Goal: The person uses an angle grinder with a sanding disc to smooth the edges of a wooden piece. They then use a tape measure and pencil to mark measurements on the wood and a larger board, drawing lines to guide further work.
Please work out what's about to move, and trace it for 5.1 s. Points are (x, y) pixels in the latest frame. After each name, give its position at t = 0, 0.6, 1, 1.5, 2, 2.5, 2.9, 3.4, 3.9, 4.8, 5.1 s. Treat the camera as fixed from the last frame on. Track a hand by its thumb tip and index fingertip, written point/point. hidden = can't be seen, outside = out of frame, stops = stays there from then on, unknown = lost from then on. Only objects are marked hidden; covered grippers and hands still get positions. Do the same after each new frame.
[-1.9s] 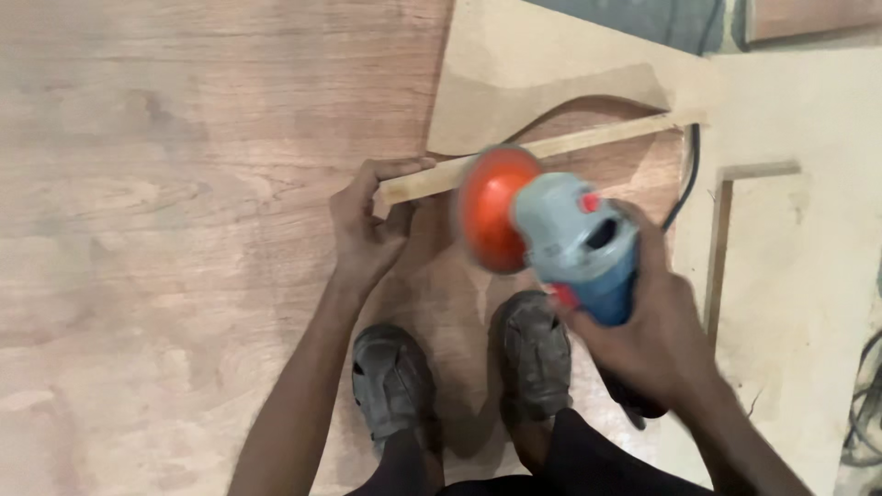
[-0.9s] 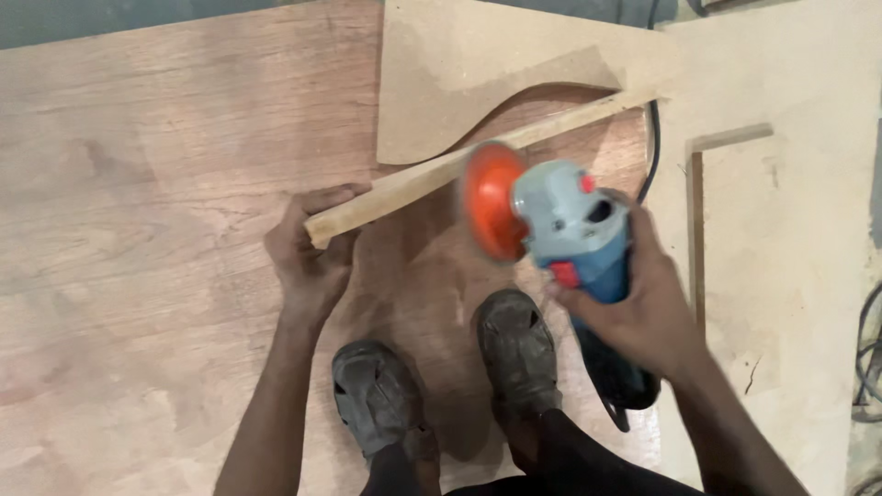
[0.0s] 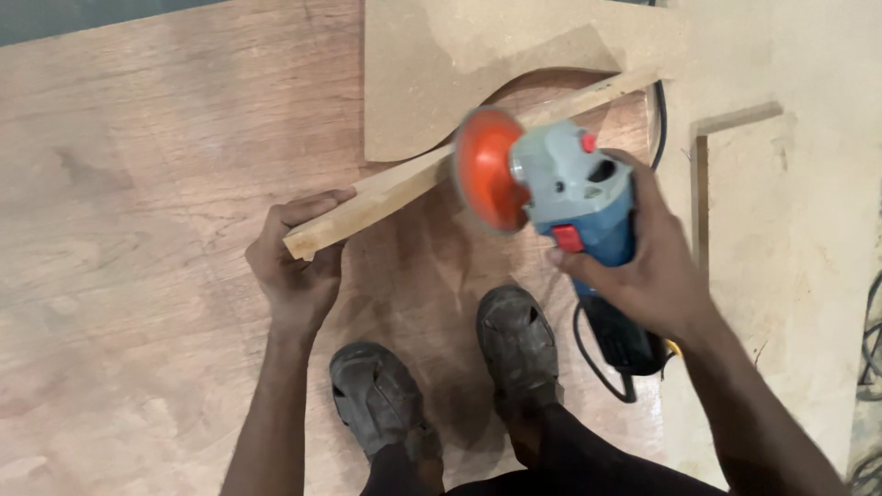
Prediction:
blue angle grinder with sanding disc: (590, 231) (604, 202) (634, 208) (588, 195) (620, 195) (578, 192) (707, 155) (659, 202) (581, 201) (733, 148) (721, 176)
curved wooden piece: (441, 168) (460, 154) (459, 149) (445, 159) (456, 145) (440, 150) (443, 145) (444, 150) (434, 153) (445, 141) (441, 143)
left hand: (353, 218)/(328, 206) (359, 213)/(333, 203) (357, 208)/(331, 201) (356, 207)/(330, 200) (369, 229)/(323, 185) (368, 214)/(340, 191) (370, 217)/(344, 194) (374, 216)/(343, 193) (370, 212)/(341, 188) (370, 211)/(341, 188) (361, 208)/(332, 187)
right hand: (552, 255)/(598, 152) (582, 230)/(630, 126) (592, 230)/(651, 130) (556, 226)/(604, 115) (577, 226)/(637, 124) (546, 219)/(598, 113) (668, 177)/(761, 90) (615, 215)/(683, 132) (546, 232)/(599, 121) (692, 165)/(794, 74) (676, 194)/(771, 112)

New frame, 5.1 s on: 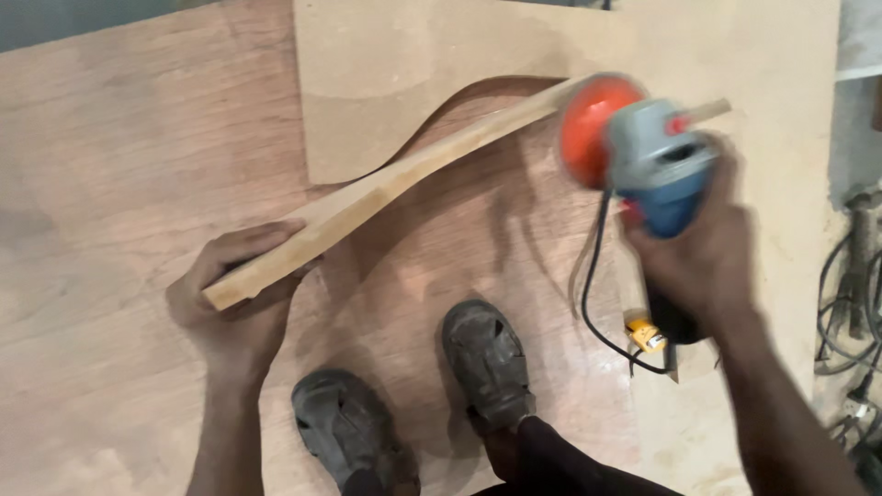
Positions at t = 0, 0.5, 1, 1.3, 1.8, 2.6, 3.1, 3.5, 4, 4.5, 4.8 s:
blue angle grinder with sanding disc: (667, 197) (687, 206) (690, 205) (764, 268) (742, 257) (580, 244) (581, 279) (410, 76) outside outside outside
curved wooden piece: (393, 179) (397, 179) (401, 183) (404, 181) (357, 214) (340, 251) stops
left hand: (312, 252)/(278, 234) (320, 249)/(283, 230) (314, 255)/(289, 235) (339, 246)/(321, 229) (310, 194)/(323, 176) (589, 392)/(570, 324) (595, 451)/(581, 382) (478, 258)/(463, 226) outside outside outside
right hand: (628, 215)/(707, 135) (639, 211)/(731, 134) (643, 207)/(725, 151) (790, 272)/(732, 236) (748, 280)/(690, 236) (627, 242)/(588, 250) (632, 227)/(623, 229) outside (507, 102)/(512, 48) (563, 163)/(596, 71) (532, 177)/(516, 88)

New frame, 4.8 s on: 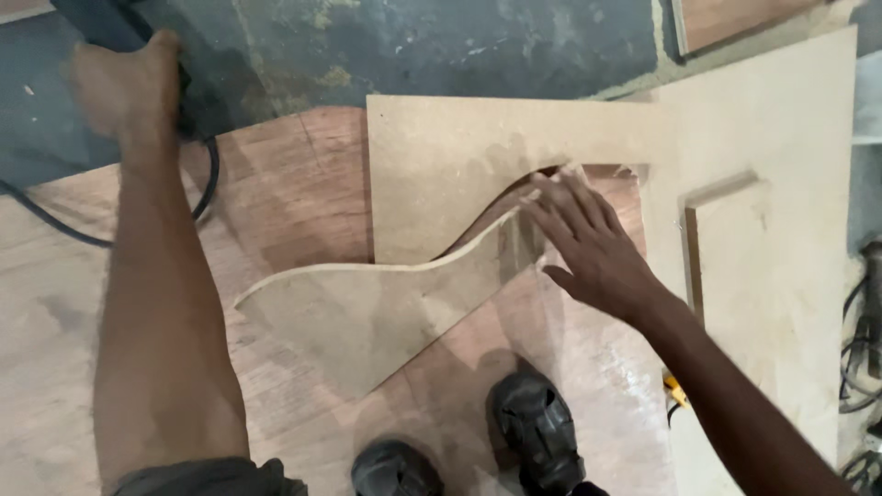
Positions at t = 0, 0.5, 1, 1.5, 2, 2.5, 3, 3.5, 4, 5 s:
blue angle grinder with sanding disc: (99, 17) (141, 19) (141, 19) hidden hidden hidden hidden hidden hidden hidden
curved wooden piece: (402, 300) (442, 282) (501, 264) (471, 327) (439, 367) stops
yellow tape measure: (675, 389) (675, 389) (675, 389) (680, 386) (500, 420) (468, 400) (404, 302) (390, 291) (386, 294) (385, 299)
black striped pencil: hidden hidden hidden hidden hidden hidden hidden hidden (602, 286) (508, 291)
left hand: (168, 46)/(117, 50) (326, 249)/(267, 218) (494, 369)/(484, 327) (478, 431)/(448, 432) (528, 440)/(475, 354) (485, 408)/(472, 338) (436, 305)/(425, 294) (414, 290)/(407, 285) stops
right hand: (546, 270)/(526, 204) (545, 386)/(573, 322) (615, 373)/(660, 347) (664, 380)/(677, 370) (532, 426)/(500, 387) (484, 383)/(478, 367) (502, 276)/(507, 266) (626, 233)/(631, 219) (594, 268)/(600, 253) (462, 280)/(460, 271)

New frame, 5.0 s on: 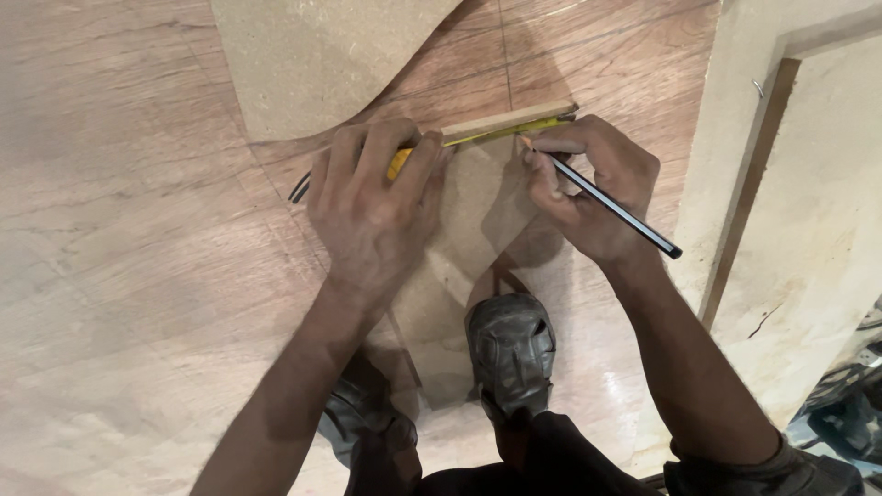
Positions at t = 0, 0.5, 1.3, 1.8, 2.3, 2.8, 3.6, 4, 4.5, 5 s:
yellow tape measure: (398, 163) (399, 162) (418, 183) (418, 163) (420, 160) (424, 151) (425, 147) (428, 143) (434, 193) (431, 190)
black striped pencil: (604, 198) (599, 196) (644, 200) (623, 214) (620, 212) (603, 228) (596, 221) (608, 224) (606, 266) (592, 279)
left hand: (447, 151)/(430, 143) (442, 150)/(431, 141) (455, 174)/(453, 163) (450, 170)/(445, 170) (448, 162)/(449, 161) (451, 156)/(458, 147) (451, 153)/(455, 149) (451, 158)/(455, 152) (462, 216)/(456, 207) (466, 202)/(452, 188)
right hand: (534, 152)/(535, 138) (529, 155)/(533, 143) (589, 146)/(596, 128) (570, 169)/(588, 153) (569, 165)/(577, 148) (548, 191)/(554, 171) (537, 172)/(541, 161) (545, 178)/(547, 170) (552, 219)/(564, 199) (569, 224)/(580, 209)

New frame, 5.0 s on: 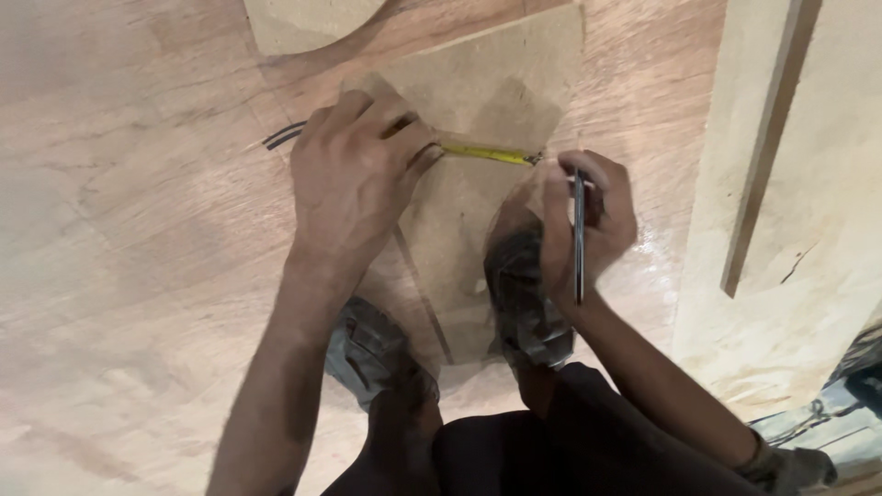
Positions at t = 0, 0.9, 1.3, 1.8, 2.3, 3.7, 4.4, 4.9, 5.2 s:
yellow tape measure: (397, 135) (395, 133) (392, 132) (387, 193) (400, 259) (412, 208) stops
black striped pencil: (579, 227) (554, 222) (552, 222) (565, 229) (601, 271) (528, 265) (523, 279) stops
left hand: (441, 151)/(424, 136) (436, 152)/(419, 135) (435, 149)/(416, 134) (424, 167)/(409, 160) (421, 244)/(414, 235) (447, 225)/(430, 216) (449, 218)/(433, 211) stops
right hand: (553, 170)/(563, 153) (496, 171)/(505, 164) (497, 173)/(503, 164) (540, 197)/(535, 187) (590, 234)/(590, 208) (514, 228)/(522, 219) (483, 246)/(488, 230) (476, 242)/(482, 230) (475, 245)/(479, 229)

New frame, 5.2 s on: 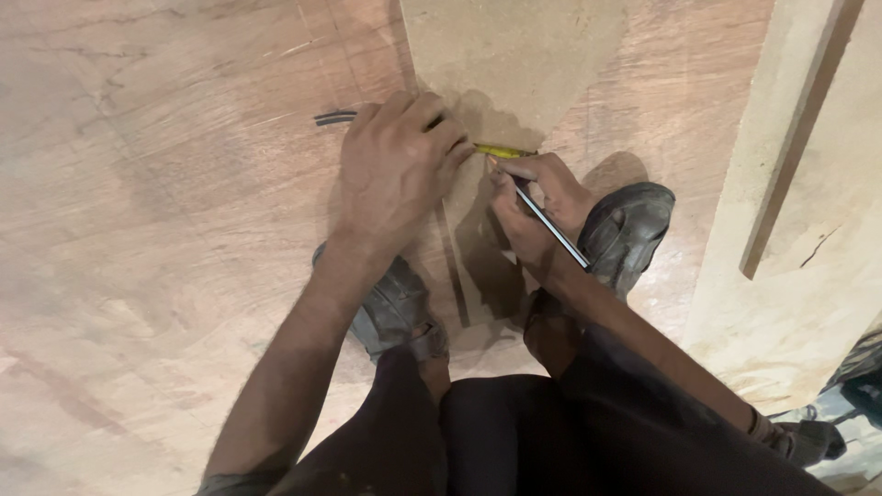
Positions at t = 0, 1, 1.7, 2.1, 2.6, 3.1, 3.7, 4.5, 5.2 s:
yellow tape measure: (434, 131) (408, 218) (429, 175) (437, 179) (445, 181) (445, 185) (445, 181) (446, 271) (458, 189)
black striped pencil: (543, 218) (594, 249) (570, 215) (605, 227) (548, 231) (555, 229) (557, 228) (567, 282) (569, 218)
left hand: (470, 148)/(454, 137) (440, 203)/(432, 196) (466, 184)/(453, 179) (467, 179)/(449, 181) (465, 175)/(455, 170) (465, 175)/(454, 169) (466, 174)/(454, 168) (466, 272)/(457, 270) (479, 194)/(464, 191)
right hand: (497, 184)/(502, 166) (572, 192)/(559, 179) (539, 178)/(547, 165) (600, 188)/(572, 153) (505, 200)/(506, 180) (502, 192)/(504, 187) (504, 194)/(506, 187) (522, 266)/(527, 250) (536, 184)/(544, 174)

